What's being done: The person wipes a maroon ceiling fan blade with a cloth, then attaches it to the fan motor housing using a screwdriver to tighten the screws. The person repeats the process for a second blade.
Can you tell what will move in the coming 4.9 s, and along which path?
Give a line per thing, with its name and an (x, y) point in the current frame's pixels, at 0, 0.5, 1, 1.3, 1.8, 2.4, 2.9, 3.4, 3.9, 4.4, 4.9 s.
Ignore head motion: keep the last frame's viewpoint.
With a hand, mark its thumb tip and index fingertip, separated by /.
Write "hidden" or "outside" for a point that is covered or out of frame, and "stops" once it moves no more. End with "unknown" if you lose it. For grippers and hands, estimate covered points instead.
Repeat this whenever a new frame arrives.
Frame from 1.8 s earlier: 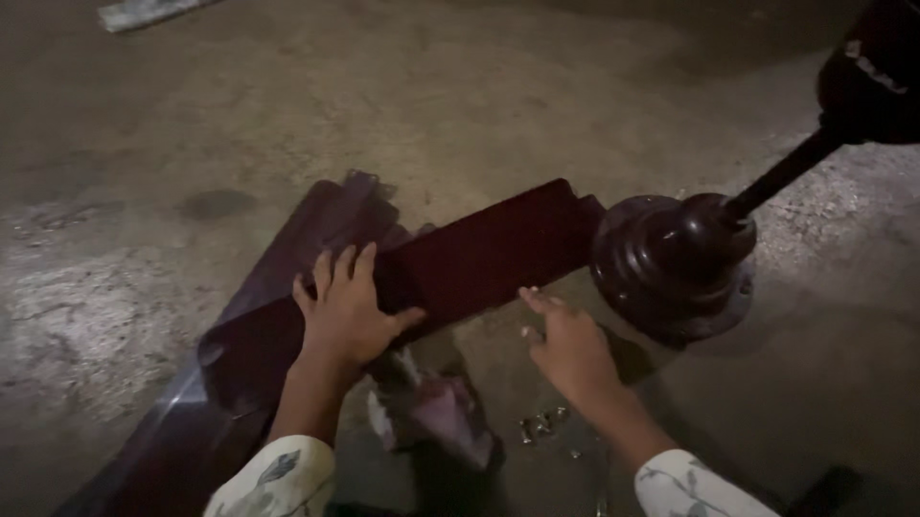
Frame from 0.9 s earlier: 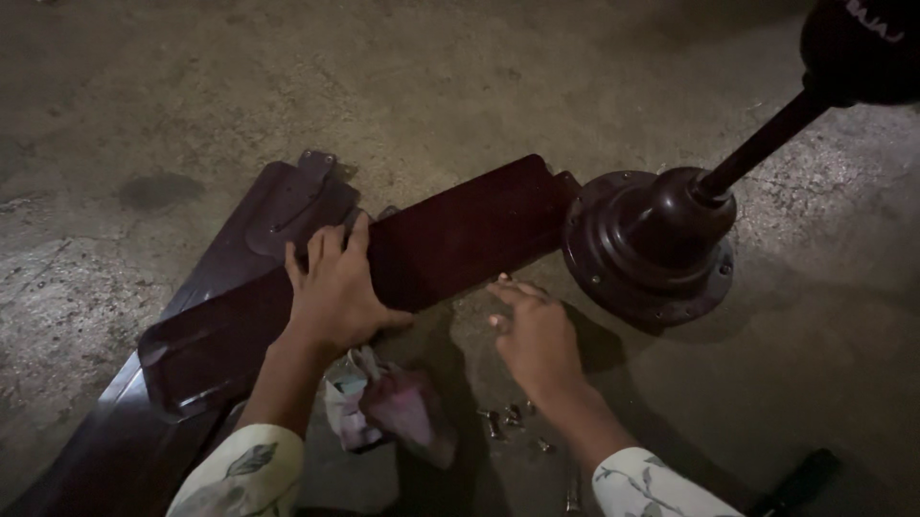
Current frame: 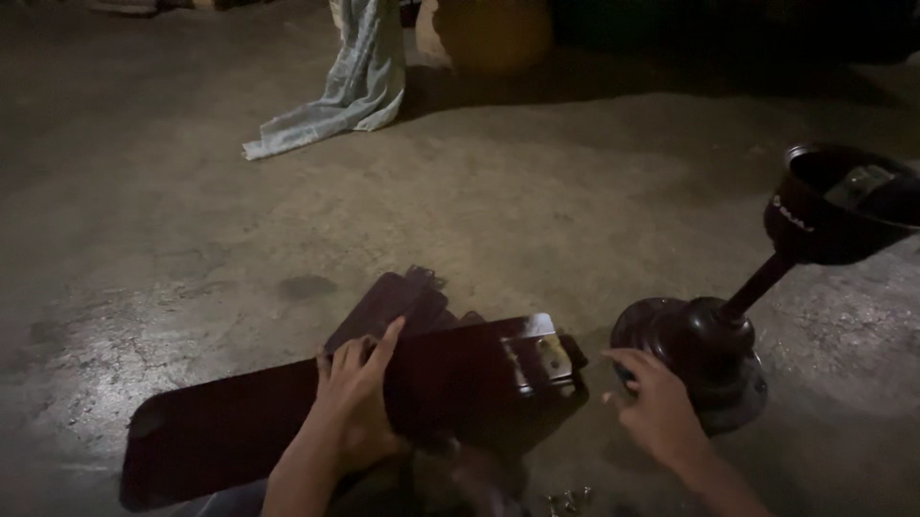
maroon fan blade: (352, 402) (355, 391) (420, 398) (416, 309) (459, 316) (453, 326) (414, 317) (415, 325) (421, 330) (412, 341) (416, 320)
fan motor housing with downrod: (714, 333) (714, 333) (714, 333) (714, 333) (714, 333) (714, 333) (730, 316) (727, 324) (727, 327) (726, 329) (731, 319)
left hand: (402, 445)/(395, 316) (400, 432)/(377, 313) (395, 388)/(375, 291) (417, 318)/(394, 292) (454, 335)/(461, 345) (457, 348)/(457, 345) (445, 333)/(455, 337) (454, 339)/(452, 339) (463, 342)/(461, 350) (463, 361)/(462, 366) (466, 339)/(465, 348)
right hand: (604, 397)/(601, 349) (568, 397)/(545, 344) (602, 343)/(578, 339) (611, 307)/(613, 299) (624, 323)/(629, 315) (701, 311)/(701, 318) (704, 350)/(717, 284) (688, 344)/(752, 307) (693, 366)/(772, 318) (667, 369)/(770, 354) (695, 327)/(795, 307)

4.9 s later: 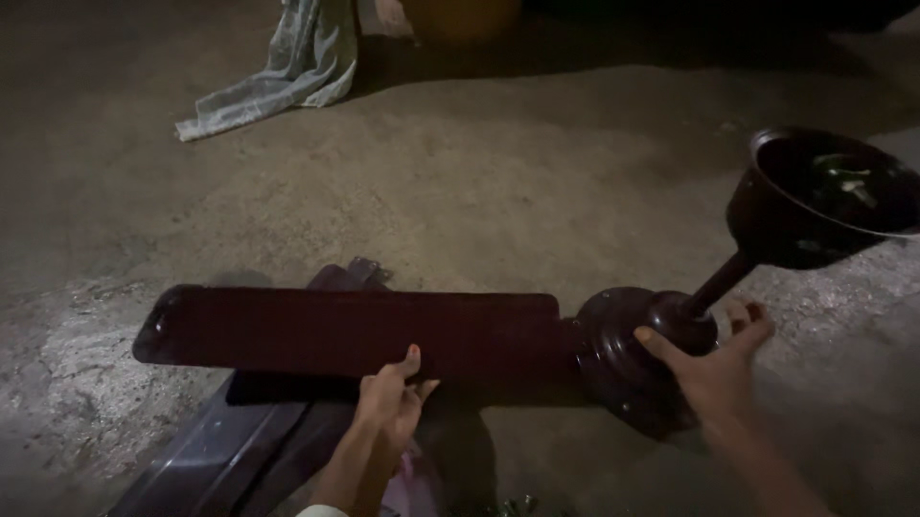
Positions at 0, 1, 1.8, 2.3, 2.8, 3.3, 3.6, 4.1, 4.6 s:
small metal screw: (530, 507) (530, 507) (530, 507) (530, 507) (530, 507) (530, 507) (530, 507) (540, 486) (584, 332)
left hand: (414, 353)/(415, 359) (420, 360)/(421, 368) (415, 360)/(413, 373) (418, 356)/(420, 366) (418, 357)/(416, 360) (412, 355)/(391, 360) (412, 356)/(392, 361) (412, 354)/(407, 354) (418, 351)/(413, 357)
right hand: (644, 334)/(740, 309) (637, 339)/(698, 322) (635, 336)/(703, 317) (640, 338)/(703, 318) (637, 338)/(702, 313) (668, 354)/(737, 346) (564, 492)/(565, 485) (551, 495)/(544, 484) (596, 335)/(593, 324)

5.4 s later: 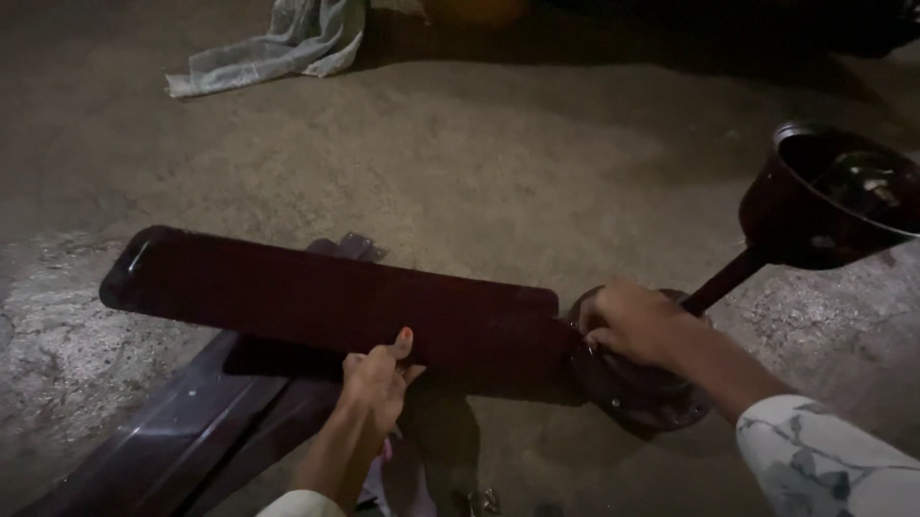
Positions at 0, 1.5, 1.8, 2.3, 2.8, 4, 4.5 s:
right hand: (594, 340)/(589, 329) (574, 344)/(594, 341) (583, 349)/(599, 349) (568, 348)/(592, 345) (567, 343)/(584, 331) (585, 340)/(577, 333) (574, 343)/(581, 336)

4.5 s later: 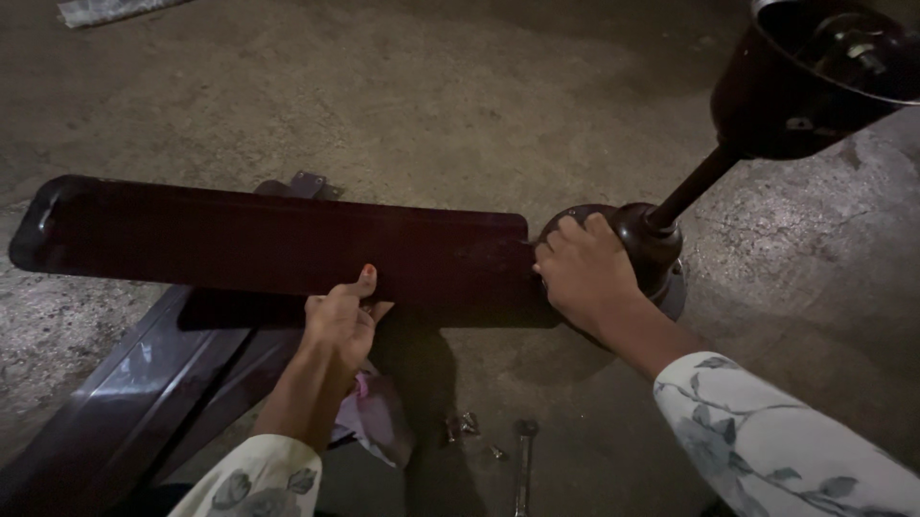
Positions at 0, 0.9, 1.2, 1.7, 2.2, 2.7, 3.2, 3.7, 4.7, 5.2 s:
maroon fan blade: (282, 243) (278, 243) (281, 243) (287, 245) (306, 250) (298, 248) (303, 245) (296, 245) (286, 249) (298, 253)
screwdriver with dark handle: hidden hidden hidden outside outside (701, 514) (684, 372) (637, 290) (614, 223) (598, 201)
left hand: (369, 271)/(367, 276) (368, 270)/(358, 267) (366, 270)/(365, 276) (366, 272)/(361, 274) (359, 269)/(350, 273) (355, 270)/(345, 272) (375, 275)/(361, 272) (374, 271)/(363, 269) (379, 273)/(373, 280) (379, 277)/(378, 280)
right hand: (546, 269)/(553, 262) (557, 285)/(555, 260) (549, 272)/(556, 260) (547, 271)/(556, 273) (666, 451)/(639, 423) (718, 508)/(698, 484) (688, 381)/(660, 364) (645, 306)/(636, 269) (670, 234)/(634, 204) (655, 207)/(632, 197)

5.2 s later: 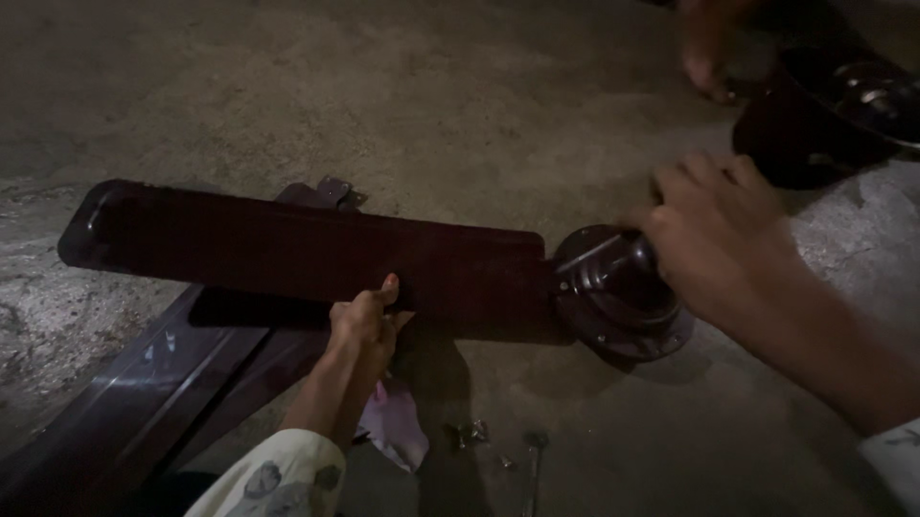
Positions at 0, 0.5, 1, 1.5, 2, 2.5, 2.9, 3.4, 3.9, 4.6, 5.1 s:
screwdriver with dark handle: (621, 236) (622, 240) (612, 248) (614, 255) (617, 258) (615, 252) stops
left hand: (390, 286)/(388, 289) (392, 287)/(385, 307) (392, 291)/(376, 312) (390, 295)/(381, 313) (390, 295)/(377, 315) (391, 293)/(384, 310) (393, 293)/(381, 310) stops
right hand: (668, 245)/(647, 233) (664, 251)/(643, 237) (642, 261)/(619, 245) (638, 261)/(632, 248) (646, 266)/(635, 251) (648, 262)/(618, 242) (644, 255)/(626, 240) (640, 254)/(621, 241) (643, 256)/(618, 245) (639, 262)/(620, 249) (634, 255)/(623, 246)

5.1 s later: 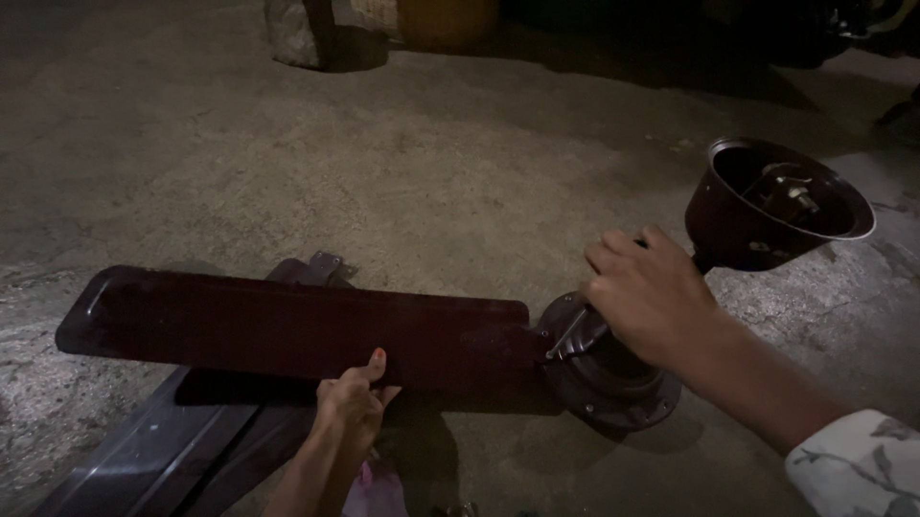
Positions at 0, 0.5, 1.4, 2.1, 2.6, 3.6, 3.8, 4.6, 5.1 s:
right hand: (612, 310)/(602, 301) (609, 298)/(593, 282) (610, 329)/(600, 309) (608, 320)/(597, 287) (597, 316)/(605, 305) (588, 285)/(609, 270) (568, 273)/(607, 288) (574, 271)/(588, 258) (583, 273)/(606, 277)

